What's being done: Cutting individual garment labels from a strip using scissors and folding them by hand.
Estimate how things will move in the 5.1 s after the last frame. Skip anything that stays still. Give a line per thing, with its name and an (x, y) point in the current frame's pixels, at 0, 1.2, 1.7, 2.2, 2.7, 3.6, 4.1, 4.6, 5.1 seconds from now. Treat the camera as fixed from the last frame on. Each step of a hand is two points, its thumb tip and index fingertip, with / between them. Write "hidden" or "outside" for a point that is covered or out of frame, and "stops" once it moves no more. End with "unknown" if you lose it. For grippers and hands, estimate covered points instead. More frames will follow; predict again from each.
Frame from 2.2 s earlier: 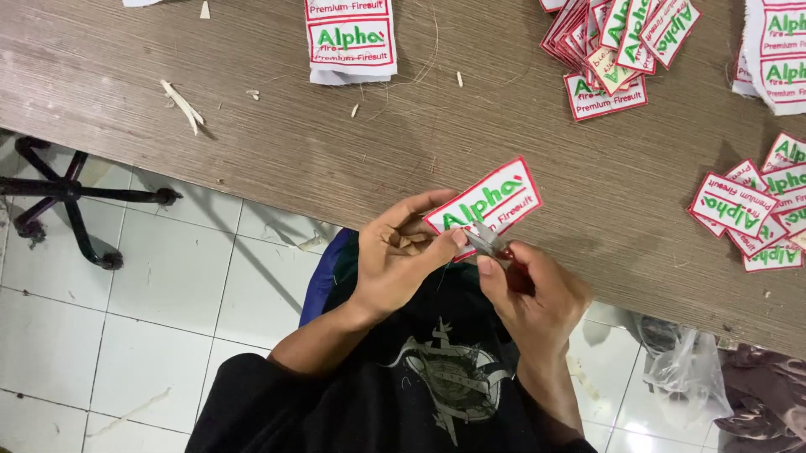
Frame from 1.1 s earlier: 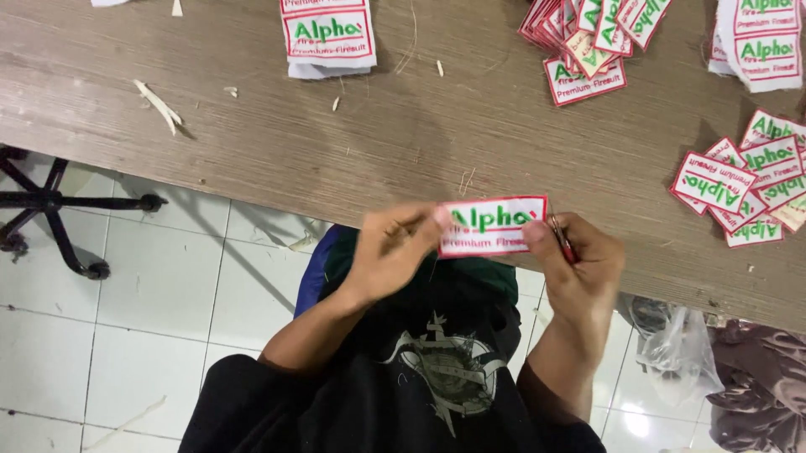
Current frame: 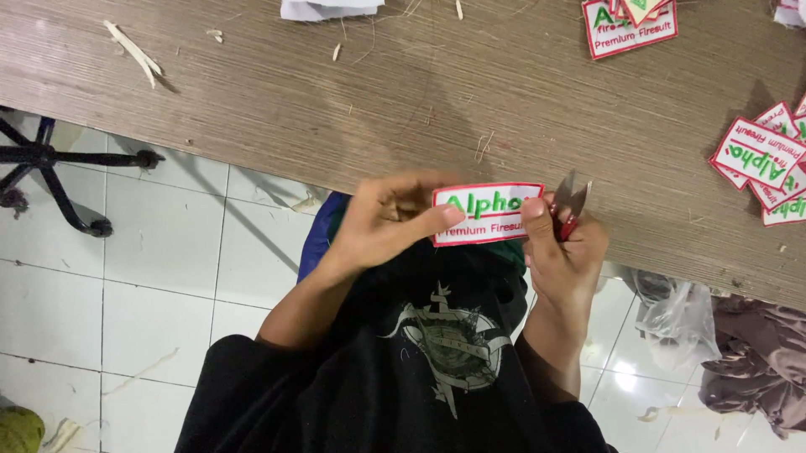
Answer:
red-handled thread snips: (568, 211) (586, 224) (599, 209) (715, 203) (648, 123) (633, 116) (605, 143) (576, 212) (572, 215)
red-bordered Alpha label: (489, 214) (490, 218) (486, 201) (649, 132) (758, 105) stops
red-bordered Alpha label: (631, 25) (631, 25) (631, 25) (631, 25) (631, 25) (600, 83) (525, 153) (500, 221) (502, 228)
left hand: (459, 218)/(460, 181) (445, 247)/(459, 180) (468, 197)/(471, 187) (452, 173)/(454, 140) (445, 154)/(443, 126) (434, 133)/(390, 73) (509, 193)/(492, 99) (519, 196)/(514, 205) (523, 204)/(517, 211)
right hand: (539, 200)/(528, 221) (542, 218)/(538, 207) (564, 211)/(556, 198) (671, 170)/(700, 174) (645, 91)/(654, 72) (613, 100)/(661, 87) (574, 129)/(582, 127) (555, 192)/(546, 210) (552, 196)/(545, 221)

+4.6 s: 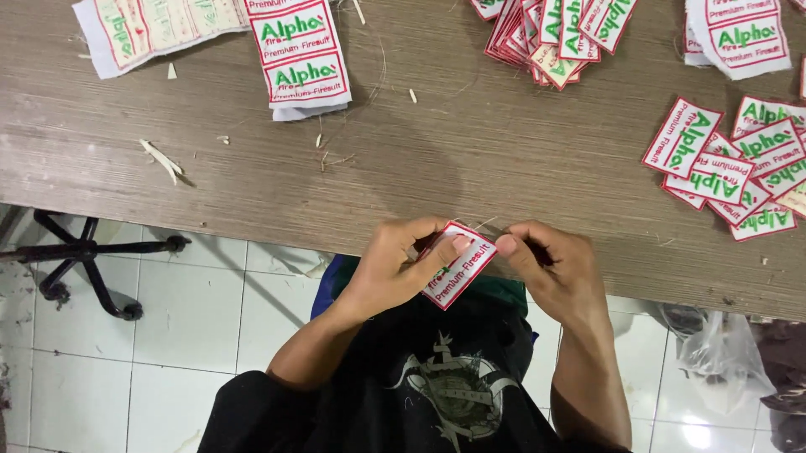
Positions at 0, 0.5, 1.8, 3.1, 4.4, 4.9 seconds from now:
red-handled thread snips: (529, 249) (522, 252) (538, 251) (515, 256) (517, 262) (497, 264)
red-bordered Alpha label: (453, 264) (452, 270) (456, 264) (431, 242) (411, 252) (414, 255)
left hand: (464, 241)/(464, 249) (465, 247)/(463, 254) (463, 237)/(468, 240) (441, 245)/(435, 258) (437, 255)/(404, 280) (445, 259)/(411, 284)
right hand: (506, 234)/(504, 250) (501, 237)/(501, 261) (530, 243)/(513, 248) (474, 245)/(475, 239) (491, 249)/(494, 277) (481, 250)/(486, 279)

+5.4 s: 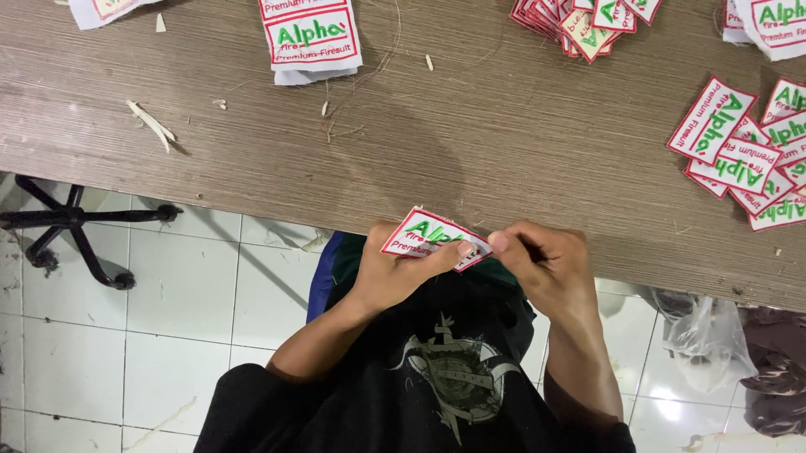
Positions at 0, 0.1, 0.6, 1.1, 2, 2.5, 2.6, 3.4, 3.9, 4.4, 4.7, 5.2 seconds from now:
red-handled thread snips: (516, 245) (522, 239) (499, 241) (497, 242) (523, 240) (518, 240) (512, 237) (500, 228) (508, 239) (495, 241) (498, 238) (508, 235)
red-bordered Alpha label: (435, 240) (439, 241) (449, 243) (452, 246) (459, 255) (460, 250) (463, 252) (468, 253) (472, 251) (457, 244) (455, 253) (449, 246)
left hand: (470, 246)/(426, 270) (472, 248)/(426, 272) (454, 234)/(444, 232) (458, 238)/(447, 238) (473, 252)/(462, 249) (449, 233)/(451, 234) (449, 232)/(454, 234) (455, 229)/(464, 230) (406, 206)/(415, 235) (451, 234)/(449, 226) (454, 239)/(452, 218) (420, 211)/(458, 208)
right hand: (498, 228)/(501, 260) (506, 233)/(504, 247) (491, 235)/(487, 244) (487, 229)/(484, 248) (476, 256)/(495, 217) (493, 239)/(493, 223) (499, 230)/(486, 244) (504, 223)/(488, 244) (486, 237)/(487, 252) (474, 226)/(496, 232) (479, 231)/(484, 233) (480, 229)/(478, 234)

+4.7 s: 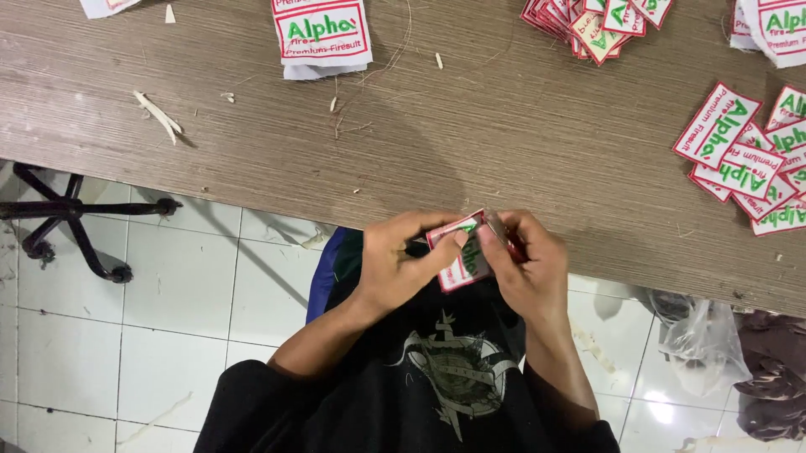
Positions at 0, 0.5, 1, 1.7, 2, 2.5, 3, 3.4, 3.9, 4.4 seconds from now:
red-handled thread snips: (504, 237) (514, 233) (512, 241) (495, 247) (497, 246) (503, 247) (524, 256) (557, 236) (552, 237) (522, 236)
red-bordered Alpha label: (461, 250) (455, 243) (439, 247) (444, 253) (445, 253) (450, 256) (447, 249) (477, 242) (461, 216) (437, 194)
left hand: (461, 236)/(460, 215) (427, 207)/(464, 206) (456, 240)/(453, 219) (460, 240)/(466, 242) (462, 241)/(470, 244) (465, 243)/(474, 244) (457, 235)/(465, 232) (470, 278)/(485, 274) (458, 227)/(454, 222) (444, 209)/(432, 198)
right hand: (484, 229)/(490, 231) (486, 227)/(484, 232) (480, 239)/(483, 244) (480, 242)/(483, 249) (480, 239)/(481, 256) (485, 235)/(484, 262) (505, 242)/(510, 269) (507, 236)/(529, 254) (480, 244)/(518, 251) (480, 237)/(486, 230)

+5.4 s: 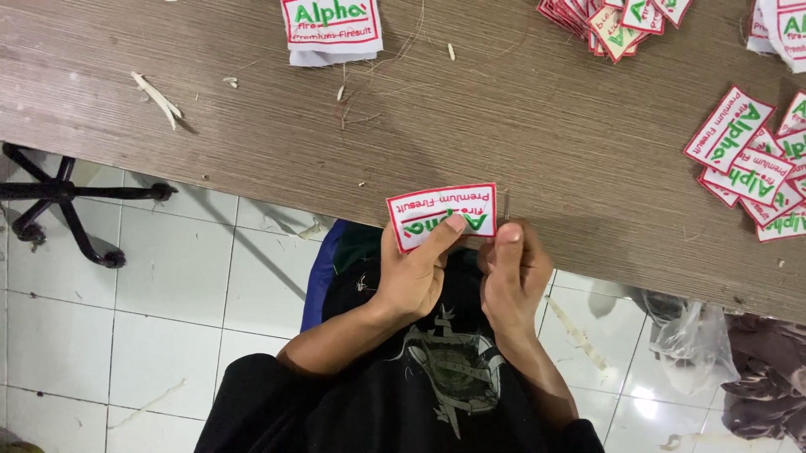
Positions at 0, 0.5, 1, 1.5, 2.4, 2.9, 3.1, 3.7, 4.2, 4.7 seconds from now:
red-handled thread snips: (508, 223) (545, 226) (569, 227) (505, 248) (499, 252) (499, 254) (514, 252) (492, 242) (497, 247) (505, 250)
red-bordered Alpha label: (442, 216) (476, 224) (466, 229) (466, 245) (461, 249) (461, 256) (464, 249) stops
left hand: (465, 220)/(443, 202) (392, 178)/(397, 167) (443, 215)/(438, 197) (446, 222)/(451, 212) (448, 226)/(455, 218) (447, 226)/(451, 223) (449, 220)/(454, 216) (444, 225)/(448, 220) (450, 223)/(454, 220) (447, 223)/(452, 213)
right hand: (517, 226)/(487, 251) (512, 221)/(509, 222) (581, 248)/(565, 211) (481, 240)/(518, 234) (481, 242)/(506, 247) (477, 244)/(508, 242) (485, 249)/(526, 244) (481, 236)/(500, 235) (472, 245)/(510, 240) (481, 246)/(519, 245)

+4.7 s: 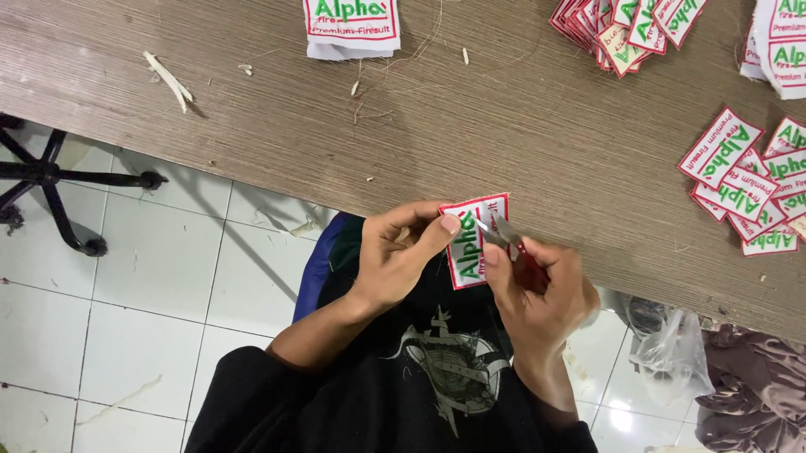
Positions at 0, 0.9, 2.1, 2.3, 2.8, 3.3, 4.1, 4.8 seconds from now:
red-handled thread snips: (513, 249) (514, 245) (552, 227) (567, 219) (548, 221) (619, 219) (511, 230) (547, 224)
red-bordered Alpha label: (476, 240) (487, 247) (488, 233) (494, 250) (486, 256) (523, 208) (461, 195) (477, 240)
left hand: (461, 219)/(466, 208) (462, 230)/(452, 177) (471, 209)/(473, 199) (491, 222)/(499, 214) (496, 219)/(505, 215) (310, 230)/(411, 174) (475, 195)/(471, 213) (485, 228)/(475, 237)
right hand: (490, 244)/(526, 245) (496, 245)/(530, 245) (553, 252)/(531, 225) (575, 213)/(547, 221) (540, 210)/(530, 234) (589, 190)/(575, 207) (484, 218)/(476, 232) (516, 208)/(515, 209)

